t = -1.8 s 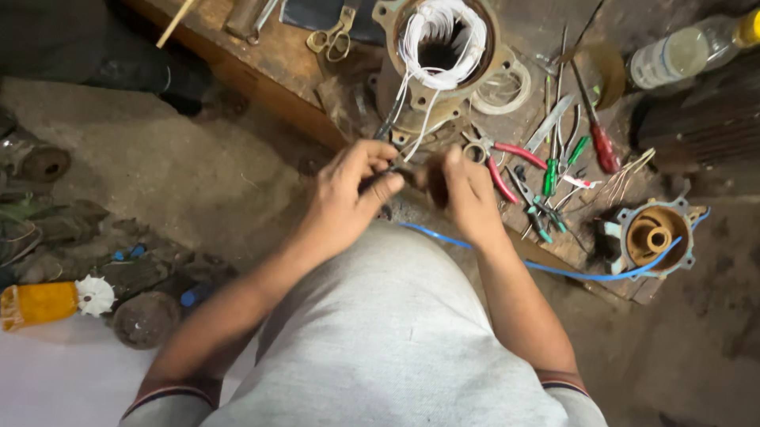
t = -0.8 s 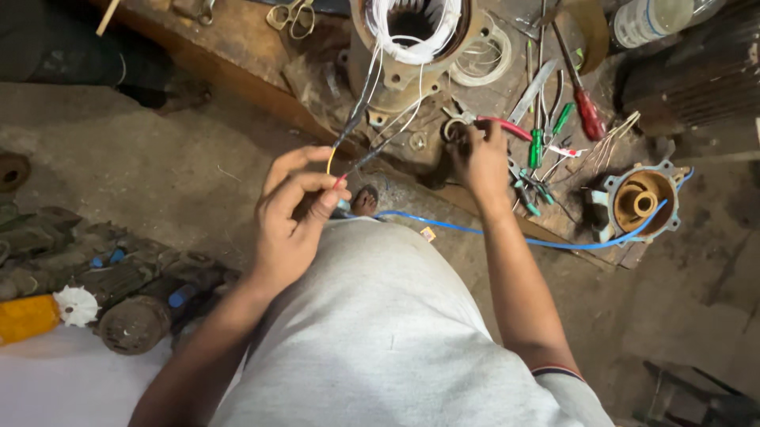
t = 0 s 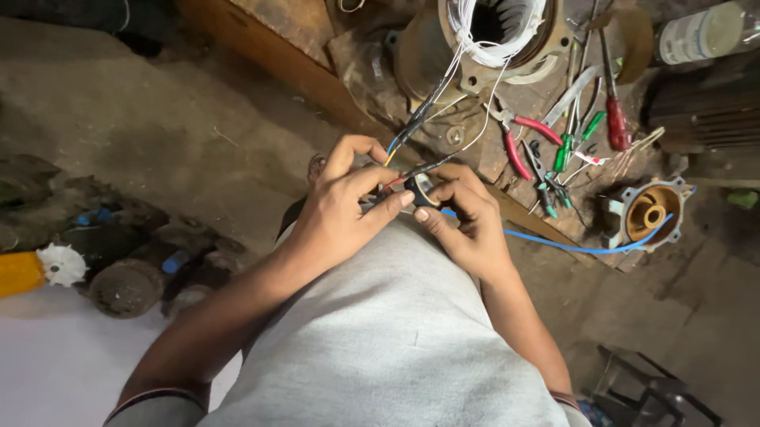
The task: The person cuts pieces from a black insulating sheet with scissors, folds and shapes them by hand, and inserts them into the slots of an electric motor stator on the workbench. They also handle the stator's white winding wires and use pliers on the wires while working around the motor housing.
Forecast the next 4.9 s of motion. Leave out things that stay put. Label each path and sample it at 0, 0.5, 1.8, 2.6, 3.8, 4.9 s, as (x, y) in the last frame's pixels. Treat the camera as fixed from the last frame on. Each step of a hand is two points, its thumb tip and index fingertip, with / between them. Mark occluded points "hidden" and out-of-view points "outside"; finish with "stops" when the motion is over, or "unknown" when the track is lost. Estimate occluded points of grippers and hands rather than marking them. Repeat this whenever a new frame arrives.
black electrical tape roll: (422, 191) (424, 206) (410, 145) (392, 129) (415, 148) (414, 167)
motor lead wires with taped splices: (416, 145) (415, 147) (431, 143) (423, 125) (428, 129) (412, 109)
left hand: (404, 201)/(395, 184) (399, 200)/(397, 186) (405, 169)/(398, 161) (401, 158)/(399, 154) (404, 166)/(401, 159) (397, 158)/(403, 137)
right hand: (415, 216)/(431, 205) (425, 226)/(433, 222) (421, 184)/(426, 164) (419, 179)/(426, 157) (425, 172)/(433, 167) (449, 179)/(420, 177)

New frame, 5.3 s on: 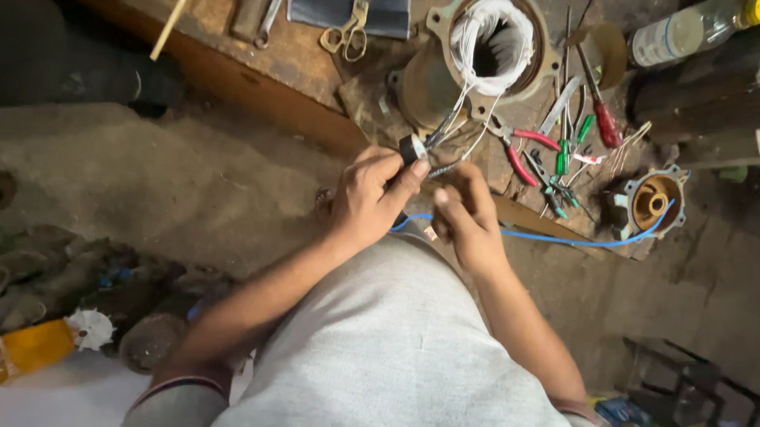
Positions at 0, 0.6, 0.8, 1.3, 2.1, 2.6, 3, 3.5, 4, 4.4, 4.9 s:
black electrical tape roll: (413, 151) (429, 169) (422, 146) (449, 190) (458, 176) (444, 148) (440, 137) (464, 159) (431, 128) (437, 148) (433, 141)
motor lead wires with taped splices: (441, 152) (442, 140) (444, 152) (442, 141) (448, 138) (460, 139) (459, 119) (446, 132) (459, 124) (441, 125) (455, 131)
left hand: (424, 168)/(415, 176) (428, 199)/(411, 176) (431, 166)/(420, 168) (425, 177)/(422, 164) (430, 168)/(422, 154) (446, 162)/(430, 157) (437, 162)/(414, 164) (418, 149)/(412, 139) (445, 152)/(424, 159) (422, 140)/(406, 143) (440, 142)/(425, 147)
right hand: (440, 192)/(443, 166) (463, 187)/(439, 165) (453, 184)/(450, 165) (480, 183)/(462, 195) (487, 181)/(459, 188) (452, 175)/(445, 165) (481, 144)/(459, 138) (494, 134)/(470, 158) (473, 138)/(455, 123) (458, 137)/(458, 153) (449, 165)/(448, 153)

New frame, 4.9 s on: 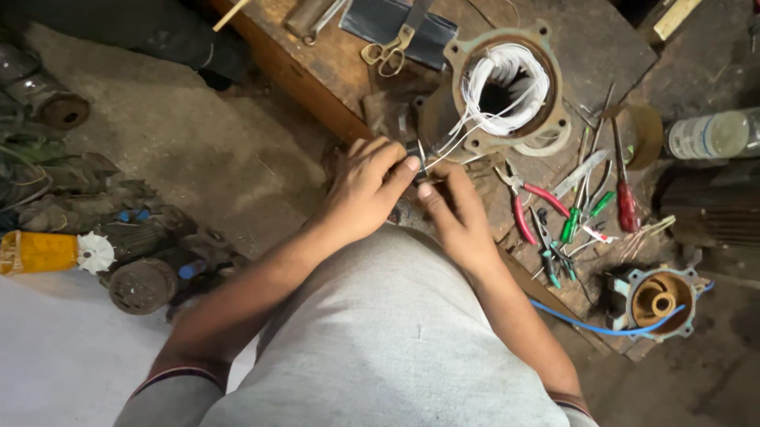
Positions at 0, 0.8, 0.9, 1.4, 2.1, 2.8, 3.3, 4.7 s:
black electrical tape roll: (416, 159) (441, 204) (452, 208) (509, 226) (468, 243) (448, 249) (442, 233) (433, 205)
motor lead wires with taped splices: (437, 154) (450, 173) (451, 168) (457, 182) (440, 200) (445, 199) (447, 203) (456, 198)
left hand: (418, 159)/(406, 162) (440, 198)/(441, 193) (444, 185)/(438, 184) (453, 217)/(456, 192) (420, 248)/(417, 229) (425, 241)/(420, 232) (421, 241)/(428, 222) (438, 228)/(430, 214)
right hand: (425, 186)/(429, 176) (446, 211)/(443, 206) (454, 217)/(448, 222) (547, 209)/(521, 202) (468, 262)/(466, 250) (441, 274)/(455, 261) (439, 253)/(445, 241) (453, 232)/(451, 215)

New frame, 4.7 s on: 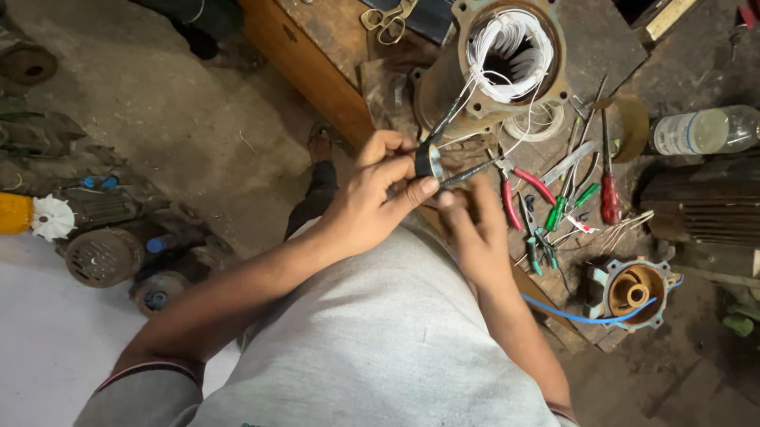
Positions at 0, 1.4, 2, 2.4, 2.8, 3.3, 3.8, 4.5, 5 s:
black electrical tape roll: (429, 163) (420, 148) (415, 137) (433, 200) (446, 150) (427, 161) (424, 148) (419, 188) (387, 133)
motor lead wires with taped splices: (454, 157) (449, 146) (442, 143) (429, 149) (433, 128) (457, 149) (441, 166) (430, 151) (418, 139)
left hand: (433, 186)/(425, 173) (429, 170)/(418, 167) (422, 161)/(404, 160) (410, 177)/(404, 164) (433, 175)/(415, 170) (423, 181)/(414, 174) (420, 176)/(408, 186) (412, 172)/(402, 164) (392, 148)/(384, 158)
right hand: (446, 196)/(445, 180) (440, 195)/(441, 178) (462, 189)/(454, 176) (456, 196)/(444, 209) (461, 186)/(460, 172) (429, 193)/(435, 159) (431, 191)/(445, 149) (428, 207)/(435, 212) (429, 180)/(430, 166)

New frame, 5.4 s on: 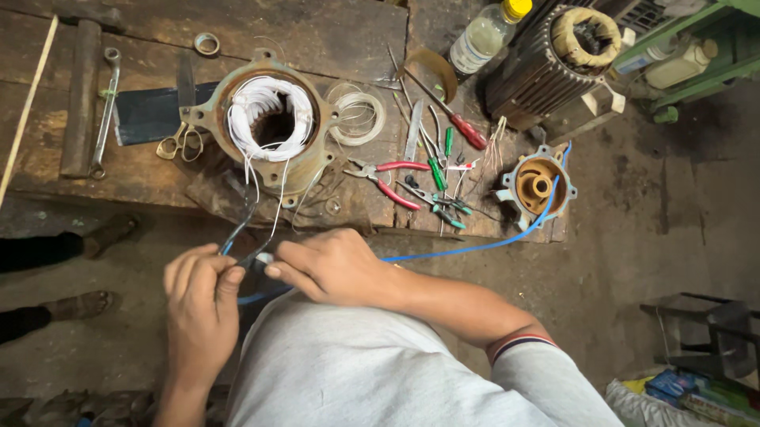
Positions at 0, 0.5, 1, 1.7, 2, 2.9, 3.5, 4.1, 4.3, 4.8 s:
black electrical tape roll: (261, 266) (227, 231) (239, 229) (246, 223) (247, 222) (279, 230) (274, 229) (286, 235) (290, 237) (290, 248)
motor lead wires with taped splices: (248, 234) (252, 217) (242, 198) (246, 194) (251, 207) (241, 214) (243, 214) (264, 222) (268, 212) (268, 212)
left hand: (241, 269)/(232, 265) (235, 241)/(242, 247) (247, 256)/(233, 250) (245, 247)/(236, 245) (241, 230)/(236, 233) (242, 239)/(232, 230) (242, 236)/(231, 232) (264, 243)/(250, 242) (270, 237)/(262, 235) (267, 242)/(258, 238)
right hand: (272, 275)/(292, 268) (271, 245)/(268, 234) (281, 211)/(249, 223) (286, 215)/(265, 217) (276, 244)/(272, 229) (285, 211)/(291, 219) (279, 212)/(296, 230) (276, 253)/(275, 239) (282, 256)/(287, 234) (280, 265)/(283, 243)

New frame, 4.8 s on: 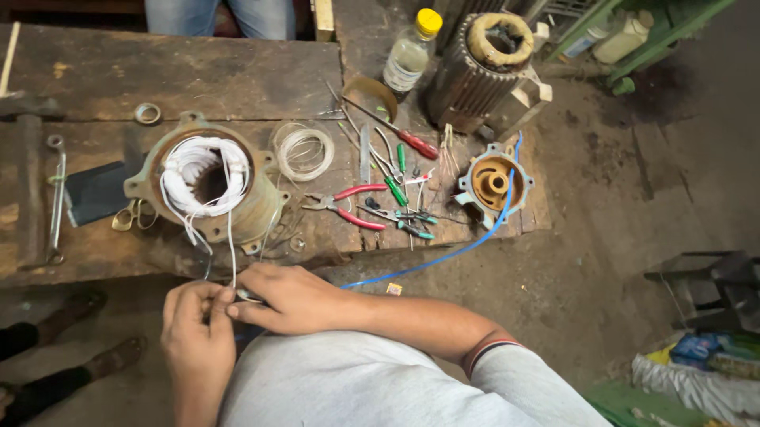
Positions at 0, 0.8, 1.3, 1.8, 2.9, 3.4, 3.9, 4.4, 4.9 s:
motor lead wires with taped splices: (221, 263) (211, 276) (211, 271) (184, 276) (174, 294) (197, 277) (174, 293) (159, 318) (173, 320)
left hand: (224, 293)/(214, 291) (227, 290)/(218, 288) (233, 303)/(225, 286) (175, 313)/(191, 300) (155, 335)/(183, 331) (187, 320)/(210, 313) (161, 330)/(165, 327) (157, 341)/(140, 334) (174, 347)/(189, 331)
right hand: (236, 314)/(240, 292) (308, 236)/(303, 216) (291, 206)/(280, 170) (220, 222)/(215, 191) (226, 210)/(215, 197) (247, 175)/(236, 165) (194, 232)/(171, 206) (188, 303)/(144, 301) (199, 286)/(146, 303)

